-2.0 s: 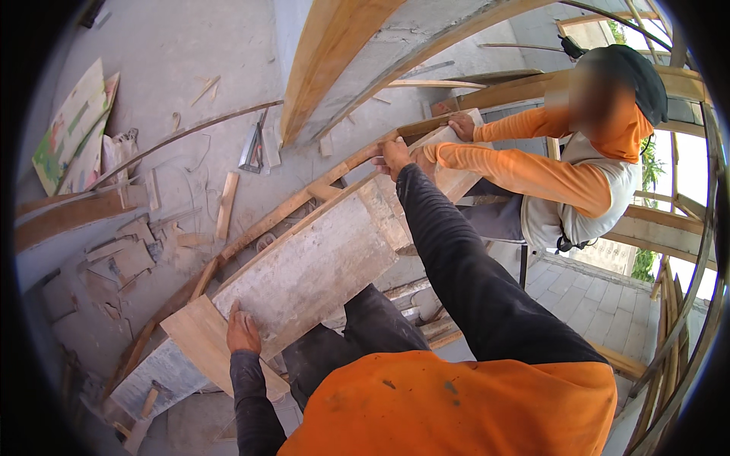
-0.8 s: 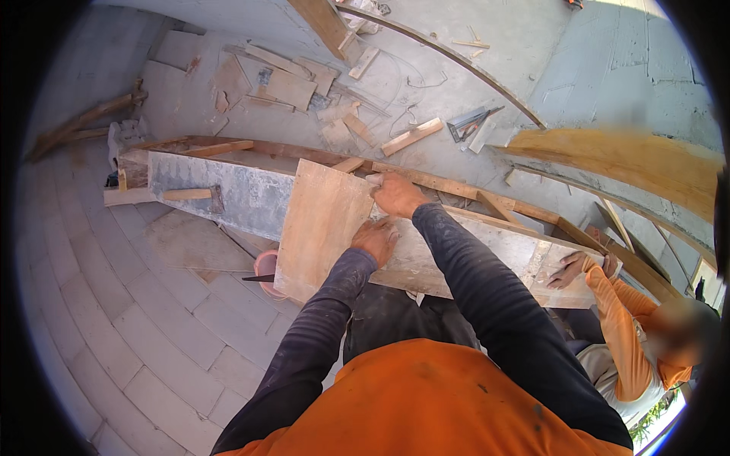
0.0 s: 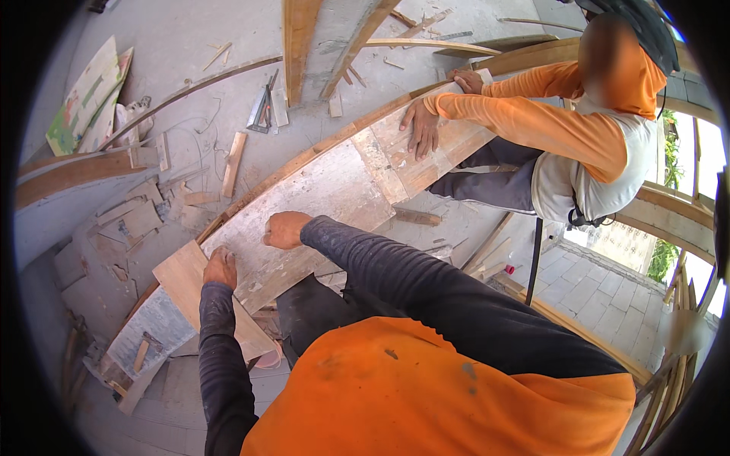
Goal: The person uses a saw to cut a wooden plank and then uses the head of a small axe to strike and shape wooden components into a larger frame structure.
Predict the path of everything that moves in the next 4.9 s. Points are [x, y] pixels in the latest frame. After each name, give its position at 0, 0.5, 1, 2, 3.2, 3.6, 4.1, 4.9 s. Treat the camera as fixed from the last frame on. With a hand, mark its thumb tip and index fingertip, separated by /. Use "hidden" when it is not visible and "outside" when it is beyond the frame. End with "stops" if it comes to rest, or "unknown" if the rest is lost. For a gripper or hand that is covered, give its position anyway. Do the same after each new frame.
rectangular tan plywood panel: [201, 296] [201, 296] [201, 296] [212, 283] [229, 268] [230, 284] [222, 310] [250, 326]
left hand: [230, 253]/[228, 252] [315, 292]/[308, 296] [291, 280]/[288, 286] [186, 314]/[188, 306] [204, 320]/[210, 319] [202, 335]/[208, 332] [202, 359]/[207, 359] [235, 380]/[238, 379]
right hand: [266, 240]/[276, 238] [379, 213]/[373, 215] [397, 229]/[396, 230] [331, 212]/[328, 212] [409, 254]/[411, 248] [394, 258]/[396, 251] [375, 265]/[375, 258] [394, 244]/[394, 244]

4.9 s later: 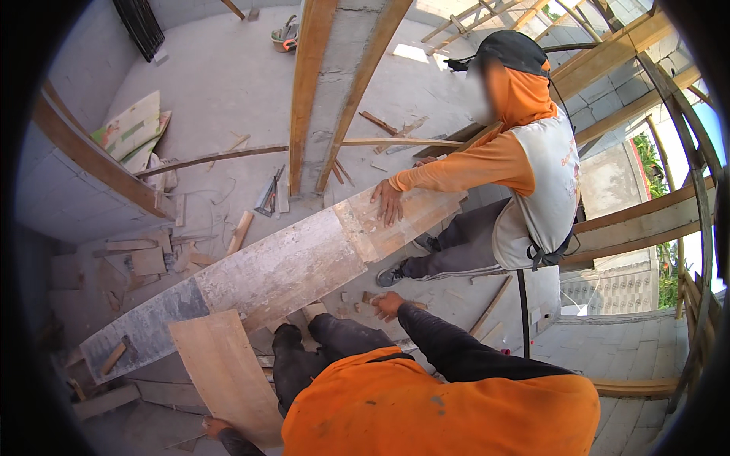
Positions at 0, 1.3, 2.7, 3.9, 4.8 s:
rectangular tan plywood panel: [228, 376] [198, 383] [69, 357] [92, 377] [91, 372]
left hand: [200, 415]/[204, 419] [162, 429]/[166, 425] [88, 415]/[91, 413] [93, 393]/[98, 394] [85, 395]/[90, 397]
right hand: [369, 301]/[370, 304] [194, 332]/[200, 326] [76, 347]/[80, 349] [87, 353]/[89, 345] [93, 350]/[94, 344]

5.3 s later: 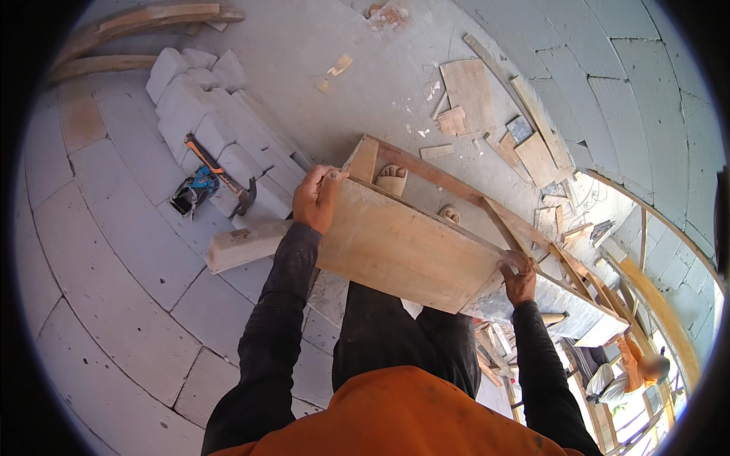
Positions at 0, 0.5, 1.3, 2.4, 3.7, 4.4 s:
small metal nail: hidden hidden hidden hidden [508, 313] [485, 297]
left hand: [334, 171]/[338, 172] [322, 175]/[328, 174] [439, 220]/[442, 214] [493, 280]/[482, 281] [480, 296]/[479, 296] [482, 298]/[483, 292]
right hand: [501, 266]/[503, 257] [496, 264]/[500, 254] [490, 261]/[499, 249] [502, 296]/[499, 290] [510, 320]/[505, 319] [486, 302]/[482, 300]

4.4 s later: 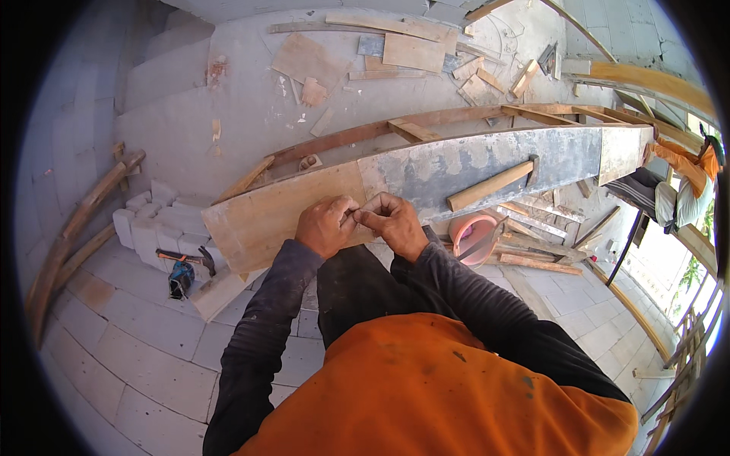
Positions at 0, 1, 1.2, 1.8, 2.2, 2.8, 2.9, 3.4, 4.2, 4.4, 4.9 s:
small axe with wooden handle: [496, 182] [515, 196] [500, 183] [396, 190] [393, 189] [395, 184] [386, 165] [345, 136] [402, 192] [389, 180] [389, 185]
left hand: [354, 213]/[351, 207] [349, 177]/[347, 174] [349, 175]/[346, 174] [350, 175]/[348, 173] [349, 177]/[345, 173] [351, 174]/[348, 172] [352, 173]/[348, 172] [333, 175]/[334, 168] [324, 172]/[325, 166] stops
right hand: [362, 214]/[367, 213] [506, 190]/[505, 197] [487, 199]/[494, 200] [406, 208]/[422, 198] [402, 207]/[419, 198] [400, 201]/[419, 192] [389, 189]/[407, 179] [358, 165]/[371, 154] [402, 205]/[414, 193] [395, 194]/[413, 190] [396, 202]/[415, 196]

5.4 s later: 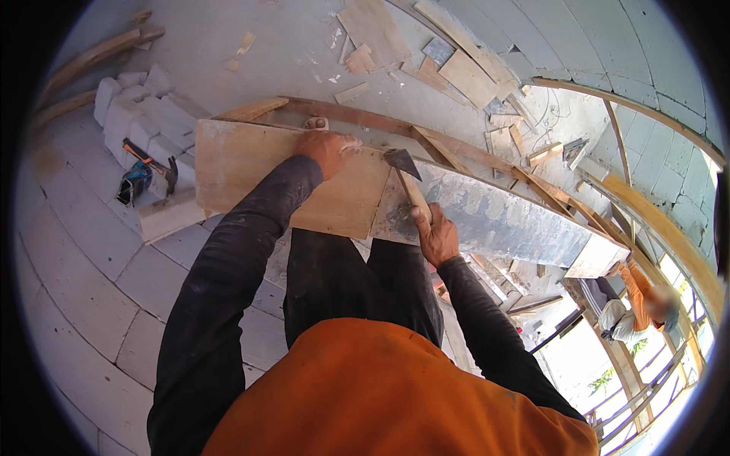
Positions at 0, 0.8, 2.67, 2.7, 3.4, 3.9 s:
small axe with wooden handle: [415, 196] [404, 193] [369, 201] [368, 201] [381, 157] [391, 173]
left hand: [351, 148]/[354, 142] [349, 147]/[352, 139] [354, 204]/[347, 188] [353, 204]/[347, 188] [335, 186]/[344, 182] [308, 163]/[307, 156]
right hand: [416, 212]/[427, 213] [407, 215]/[420, 213] [342, 234]/[345, 229] [342, 235]/[345, 230] [351, 184]/[354, 194] [369, 179]/[371, 190]

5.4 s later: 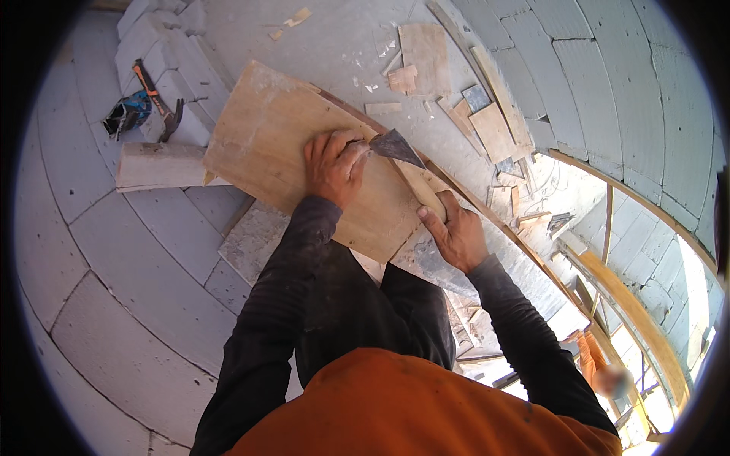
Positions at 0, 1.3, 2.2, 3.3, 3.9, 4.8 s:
small axe with wooden handle: [419, 185] [430, 180] [440, 195] [439, 235] [442, 256] [349, 58]
left hand: [361, 154]/[364, 145] [356, 114]/[349, 107] [357, 117]/[352, 111] [248, 117]/[242, 103] [247, 123]/[241, 109] [254, 112]/[247, 99]
right hand: [420, 213]/[435, 198] [428, 217]/[434, 195] [412, 221]/[427, 201] [431, 251]/[454, 240] [433, 264]/[453, 253] [348, 35]/[357, 75]

